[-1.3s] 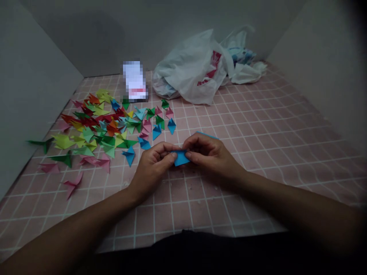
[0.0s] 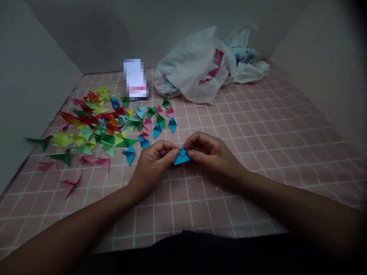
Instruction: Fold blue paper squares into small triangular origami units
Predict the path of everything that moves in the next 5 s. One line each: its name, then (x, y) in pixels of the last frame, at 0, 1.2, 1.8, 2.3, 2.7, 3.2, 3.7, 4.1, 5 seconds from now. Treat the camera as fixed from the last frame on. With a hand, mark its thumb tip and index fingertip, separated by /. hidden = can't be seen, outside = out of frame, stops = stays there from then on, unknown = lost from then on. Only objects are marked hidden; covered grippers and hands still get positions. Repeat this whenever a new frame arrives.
right hand: (186, 154)/(188, 150) (186, 152)/(188, 155) (186, 153)/(187, 153) (184, 154)/(186, 154) (187, 154)/(186, 156) (190, 151)/(190, 154) (191, 154)/(189, 161) (191, 155)/(189, 162) (188, 154)/(187, 158)

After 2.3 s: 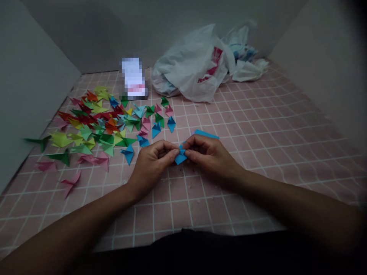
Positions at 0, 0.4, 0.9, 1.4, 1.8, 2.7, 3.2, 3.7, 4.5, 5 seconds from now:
right hand: (182, 153)/(184, 152) (186, 152)/(185, 155) (189, 149)/(188, 153) (189, 153)/(187, 160) (190, 154)/(188, 161) (186, 152)/(186, 157) (183, 153)/(188, 159) (181, 152)/(185, 159) (181, 156)/(187, 161) (184, 154)/(189, 162)

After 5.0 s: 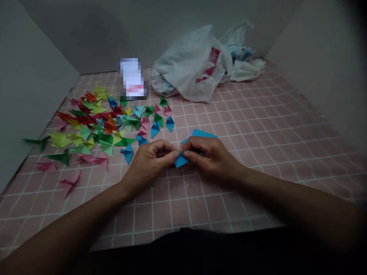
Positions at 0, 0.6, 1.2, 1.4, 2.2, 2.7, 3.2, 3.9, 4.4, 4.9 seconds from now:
small blue origami paper: (181, 160) (174, 152) (175, 151) (176, 150) (181, 148) (179, 150) (178, 150) (179, 152) (182, 156) (181, 155)
left hand: (181, 153)/(178, 156) (176, 146)/(172, 149) (178, 147)/(172, 151) (179, 148)/(172, 152) (182, 153)/(176, 153) (178, 149)/(172, 152) (177, 149)/(171, 153) (178, 152)/(172, 154) (181, 156)/(175, 157) (181, 153)/(177, 151)
right hand: (183, 153)/(188, 161) (179, 157)/(177, 159) (181, 155)/(181, 162) (183, 152)/(186, 160) (187, 151)/(191, 156) (185, 148)/(190, 152) (180, 154)/(185, 153) (183, 151)/(189, 153) (182, 151)/(185, 155) (181, 154)/(184, 154)

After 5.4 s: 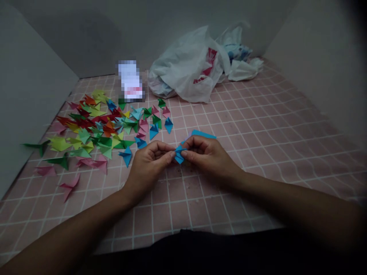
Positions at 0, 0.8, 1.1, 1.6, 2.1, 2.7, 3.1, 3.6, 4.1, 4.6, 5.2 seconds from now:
small blue origami paper: (179, 155) (179, 156) (178, 156) (177, 156) (177, 156) (178, 156) (177, 163) (177, 162) (176, 152) (176, 150) (178, 150)
left hand: (179, 153)/(174, 152) (179, 155)/(176, 155) (177, 153)/(174, 154) (177, 153)/(175, 152) (175, 153)/(174, 152) (179, 155)/(175, 144) (176, 154)/(175, 148) (175, 153)/(173, 146) (177, 154)/(169, 149) (180, 157)/(176, 150) (176, 156)/(173, 153)
right hand: (179, 153)/(184, 154) (180, 153)/(182, 156) (180, 151)/(184, 156) (180, 152)/(183, 157) (180, 153)/(185, 159) (180, 154)/(185, 161) (178, 161)/(185, 167) (179, 158)/(183, 165) (181, 153)/(184, 159) (181, 156)/(183, 155) (181, 155)/(185, 158)

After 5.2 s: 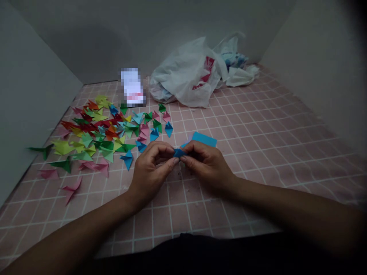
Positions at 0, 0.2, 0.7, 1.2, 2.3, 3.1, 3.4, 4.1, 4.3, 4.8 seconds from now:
small blue origami paper: (178, 154) (178, 154) (177, 154) (177, 154) (176, 157) (178, 166) (177, 163) (181, 159) (181, 161) (180, 163)
left hand: (176, 159)/(173, 156) (174, 158)/(172, 158) (173, 157)/(175, 158) (172, 157)/(178, 156) (173, 155)/(173, 156) (178, 158)/(175, 166) (176, 154)/(172, 161) (180, 158)/(176, 158) stops
right hand: (181, 158)/(184, 161) (181, 159)/(183, 161) (182, 159)/(180, 150) (185, 155)/(183, 156) (181, 158)/(185, 161) (181, 161)/(187, 167) (181, 154)/(185, 160) (182, 157)/(183, 158) stops

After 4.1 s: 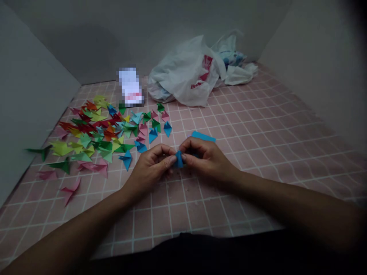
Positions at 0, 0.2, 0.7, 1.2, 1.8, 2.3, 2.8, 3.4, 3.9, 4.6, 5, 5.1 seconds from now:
small blue origami paper: (179, 159) (180, 161) (178, 163) (175, 165) (174, 167) (175, 167) (176, 160) (175, 156) (174, 157) (178, 162) stops
left hand: (178, 157)/(175, 158) (179, 160)/(177, 159) (180, 158)/(175, 159) (176, 160)/(172, 163) (176, 162)/(172, 165) (176, 161)/(173, 159) (179, 157)/(172, 151) (179, 165)/(174, 146) (176, 157)/(174, 156) (180, 159)/(173, 163) (177, 159)/(176, 161) (177, 158)/(177, 160)
right hand: (180, 157)/(182, 158) (180, 158)/(182, 157) (180, 160)/(183, 156) (180, 162)/(182, 156) (179, 164)/(180, 162) (180, 162)/(183, 160) (181, 153)/(187, 154) (181, 154)/(185, 155) (179, 157)/(182, 156) (179, 160)/(181, 156) (181, 158)/(178, 159) (182, 157)/(179, 160)

